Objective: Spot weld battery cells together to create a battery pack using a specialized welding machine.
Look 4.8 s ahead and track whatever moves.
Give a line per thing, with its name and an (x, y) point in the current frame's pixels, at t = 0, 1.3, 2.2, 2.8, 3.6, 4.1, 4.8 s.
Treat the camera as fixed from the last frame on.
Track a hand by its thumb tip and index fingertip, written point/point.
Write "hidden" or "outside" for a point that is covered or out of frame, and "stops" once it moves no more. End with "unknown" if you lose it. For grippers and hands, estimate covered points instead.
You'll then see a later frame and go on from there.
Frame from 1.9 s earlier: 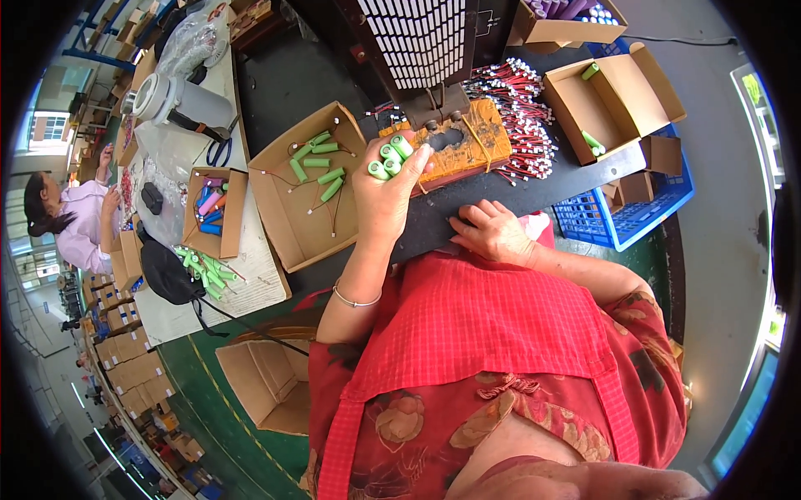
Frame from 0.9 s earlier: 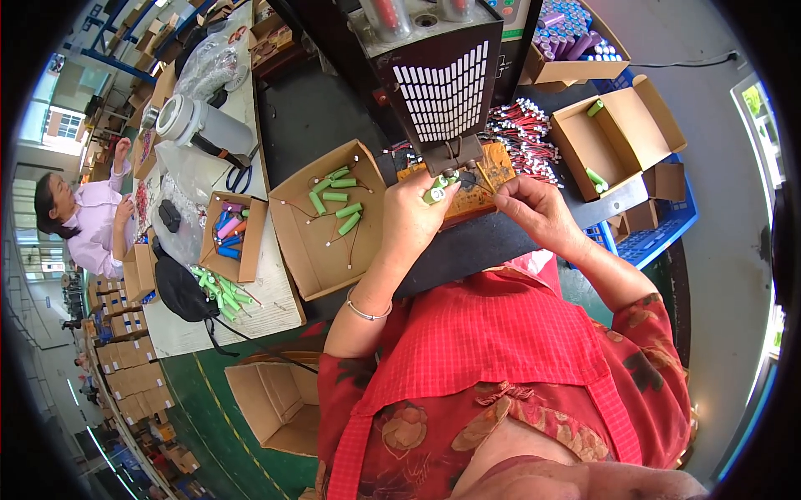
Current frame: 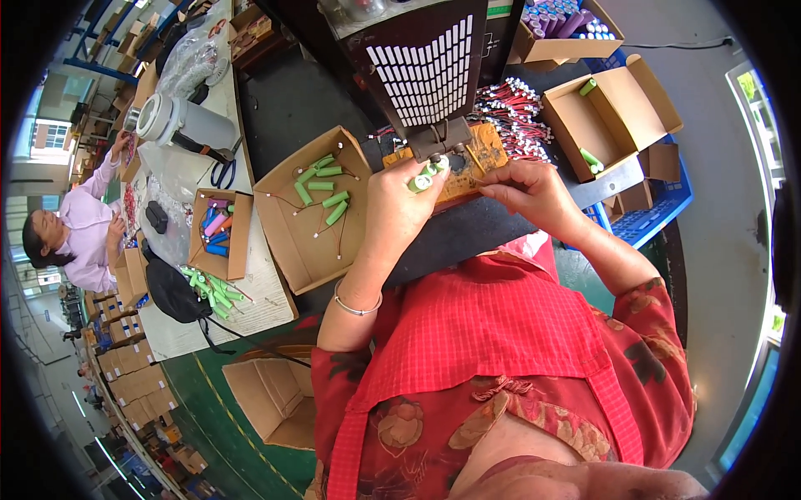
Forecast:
bunch of green battery cells: (428, 174) (308, 192) (429, 174) (432, 171) (431, 170) (387, 181) (372, 197)
red and black connector wire: hidden (540, 133) (486, 158) (479, 153) (468, 165) (444, 171) hidden
left hand: (444, 178)/(435, 163) (335, 184)/(320, 163) (450, 172)/(440, 157) (450, 168)/(442, 152) (446, 172)/(440, 160) (412, 175)/(407, 159) (398, 198)/(393, 175)
right hand: (488, 191)/(488, 185) (546, 141)/(543, 138) (486, 157)/(487, 154) (483, 147)/(486, 149) (478, 173)/(474, 178) (512, 148)/(510, 139) (555, 141)/(557, 139)

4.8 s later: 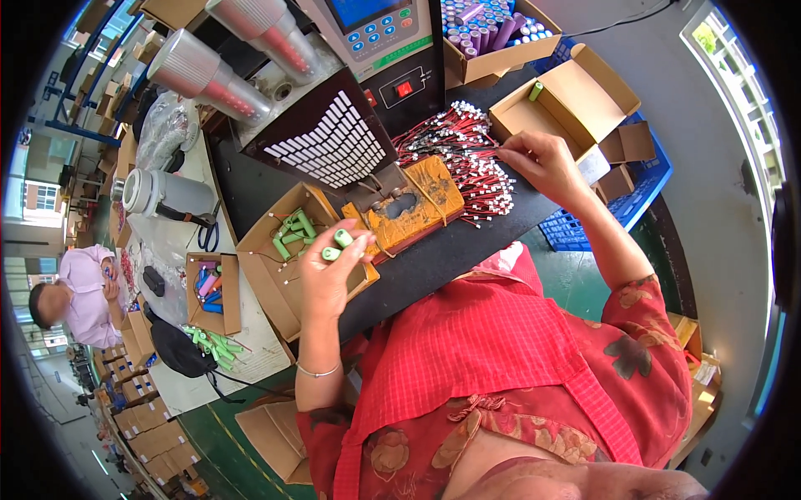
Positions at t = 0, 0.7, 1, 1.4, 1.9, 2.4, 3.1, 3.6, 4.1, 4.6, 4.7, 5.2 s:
bunch of green battery cells: (337, 245) (388, 219) (390, 212) (383, 221) (386, 215) (383, 212) (349, 238) (404, 219) (396, 208) stops
red and black connector wire: (489, 151) (439, 211) (436, 209) (421, 211) (417, 204) (411, 199) hidden hidden hidden hidden hidden hidden
red and black connector wire: hidden hidden hidden hidden hidden hidden (509, 166) (472, 226) (435, 213) (434, 212) (427, 208) (429, 217)
left hand: (360, 242)/(353, 221) (407, 215)/(396, 200) (407, 207)/(396, 199) (401, 214)/(392, 205) (395, 214)/(386, 204) (394, 210)/(388, 197) (363, 240)/(359, 220) (422, 225)/(416, 206) (402, 214)/(392, 201) stops
right hand: (503, 156)/(506, 153) (431, 205)/(433, 210) (420, 202)/(425, 207) (433, 209)/(431, 209) (425, 209)/(426, 208) (424, 202)/(423, 193) (520, 170)/(523, 168) (492, 238)/(495, 233) (431, 210)/(435, 214) (423, 204)/(423, 203) (434, 212)/(431, 212) (445, 228)/(442, 220)

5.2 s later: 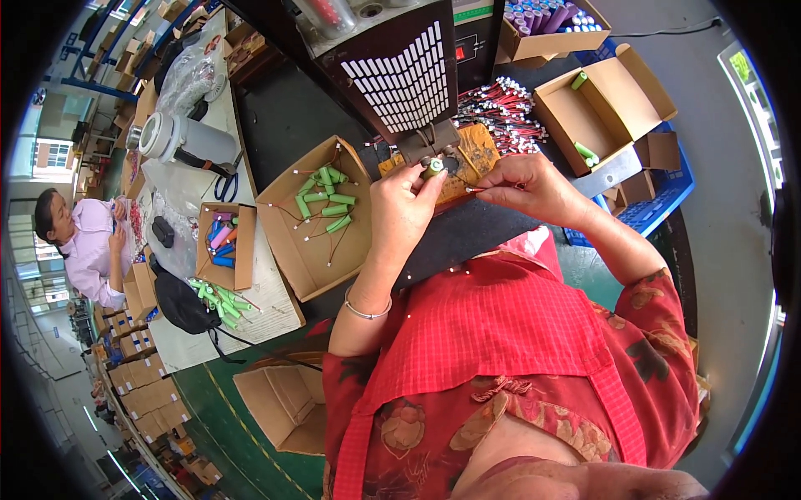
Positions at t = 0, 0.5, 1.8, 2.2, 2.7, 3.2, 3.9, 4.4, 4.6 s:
bunch of green battery cells: (587, 154) (587, 154) (585, 150) (591, 153) (556, 173) (569, 176) (550, 177) (544, 178) (541, 186)
red and black connector wire: (469, 185) (454, 170) hidden hidden hidden hidden hidden hidden hidden
left hand: (438, 175)/(433, 161) (434, 176)/(430, 167) (556, 199)/(563, 193) (587, 163)/(587, 143) (556, 178)/(556, 179) (552, 162)/(565, 170) (542, 192)/(543, 164) (544, 181)/(542, 165) (543, 193)/(543, 177)
right hand: (485, 199)/(482, 190) (464, 176)/(460, 167) (583, 166)/(574, 160) (585, 153)/(574, 146) (561, 147)/(565, 147) (577, 183)/(577, 165) (541, 122)/(547, 120) (575, 91)/(580, 89) (570, 90)/(575, 87)

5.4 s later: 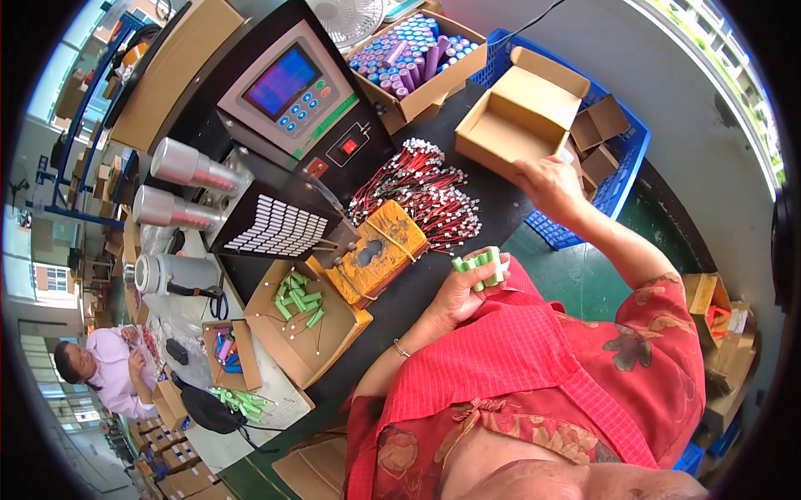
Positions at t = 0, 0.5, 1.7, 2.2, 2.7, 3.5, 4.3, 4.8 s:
bunch of green battery cells: (479, 267) (481, 282) (354, 282) (355, 270) (365, 294) (355, 270) (291, 305) (308, 313)
shallow cardboard box with open lid: (523, 117) (579, 125) stops
red and black connector wire: hidden (434, 168) (392, 252) (397, 251) (382, 287) (392, 247) hidden hidden
left hand: (490, 266)/(494, 251) (494, 283)/(498, 267) (374, 274)/(363, 265) (366, 256)/(354, 249) (359, 284)/(365, 272) (369, 260)/(355, 251) (304, 291)/(292, 285) (327, 301)/(320, 289)
right hand: (522, 180)/(520, 169) (437, 179)/(436, 175) (396, 253)/(400, 255) (378, 243)/(388, 252) (398, 290)/(386, 287) (392, 248)/(381, 240) (443, 178)/(436, 173) (444, 186)/(447, 182)

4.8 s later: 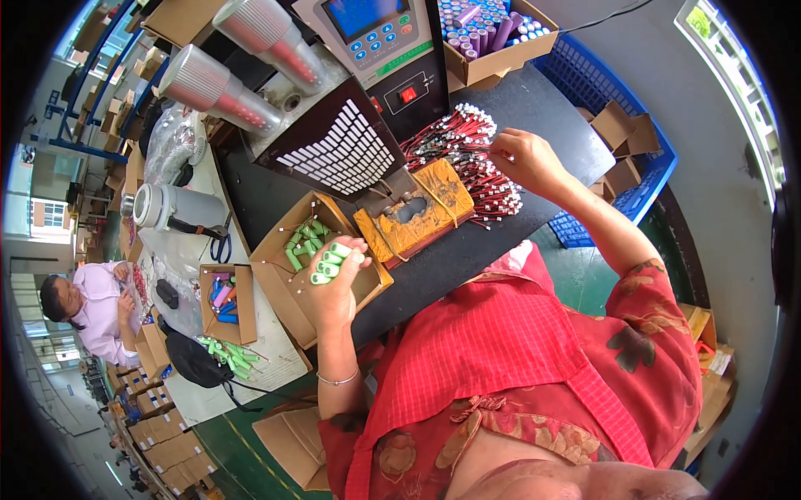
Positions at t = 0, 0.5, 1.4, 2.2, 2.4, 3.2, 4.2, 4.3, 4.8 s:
bunch of green battery cells: (329, 264) (396, 234) (398, 218) (385, 225) (394, 222) (301, 257) (407, 239) (403, 238) (399, 220)
red and black connector wire: (487, 151) (475, 239) (453, 219) (425, 213) (422, 205) hidden hidden hidden hidden
red and black connector wire: hidden hidden hidden hidden hidden (487, 220) (455, 237) (441, 226) (426, 201)
left hand: (354, 254)/(347, 240) (424, 228)/(414, 213) (413, 213)/(401, 196) (407, 223)/(395, 211) (410, 214)/(400, 206) (322, 245)/(311, 231) (436, 234)/(427, 216) (429, 232)/(416, 214) (415, 209)/(402, 194)
right hand: (494, 157)/(498, 155) (495, 249)/(498, 243) (426, 203)/(433, 207) (440, 221)/(436, 214) (435, 211)/(429, 205) (488, 229)/(502, 226) (469, 244)/(467, 242) (450, 224)/(451, 230) (426, 198)/(433, 211)

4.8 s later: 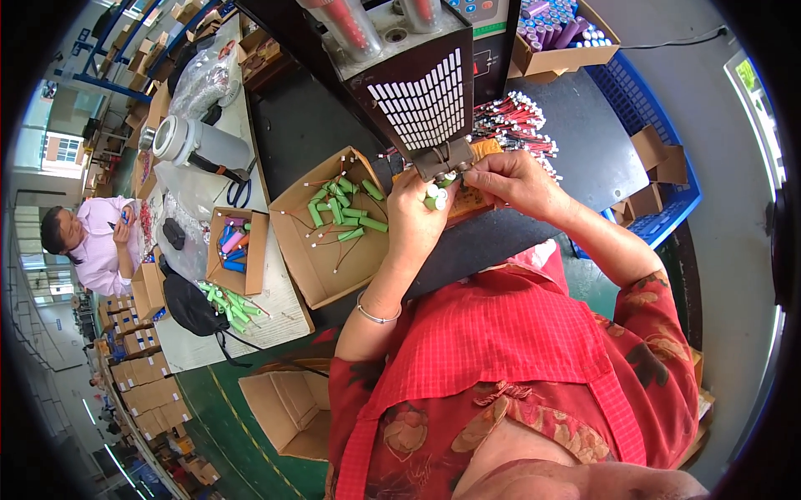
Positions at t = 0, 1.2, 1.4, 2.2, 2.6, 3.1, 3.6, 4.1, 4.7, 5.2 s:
bunch of green battery cells: (437, 192) (428, 190) (417, 196) (429, 193) (441, 187) (451, 184) (450, 177) (454, 173) (455, 179) (445, 207)
red and black connector wire: hidden hidden hidden (478, 176) (471, 176) (478, 171) (477, 161) (479, 159) (483, 161) (482, 191)
left hand: (455, 185)/(445, 167) (447, 186)/(438, 171) (438, 189)/(427, 175) (443, 193)/(436, 181) (457, 186)/(448, 175) (464, 186)/(451, 170) (462, 176)/(449, 162) (466, 176)/(451, 161) (466, 181)/(450, 164) (459, 204)/(446, 182)
right hand: (469, 176)/(473, 190) (466, 183)/(466, 189) (487, 168)/(483, 161) (493, 183)/(492, 190) (477, 181)/(479, 189) (485, 172)/(488, 179) (484, 162)/(487, 169) (487, 157)/(489, 165) (487, 161)/(489, 169) (497, 181)/(474, 188)

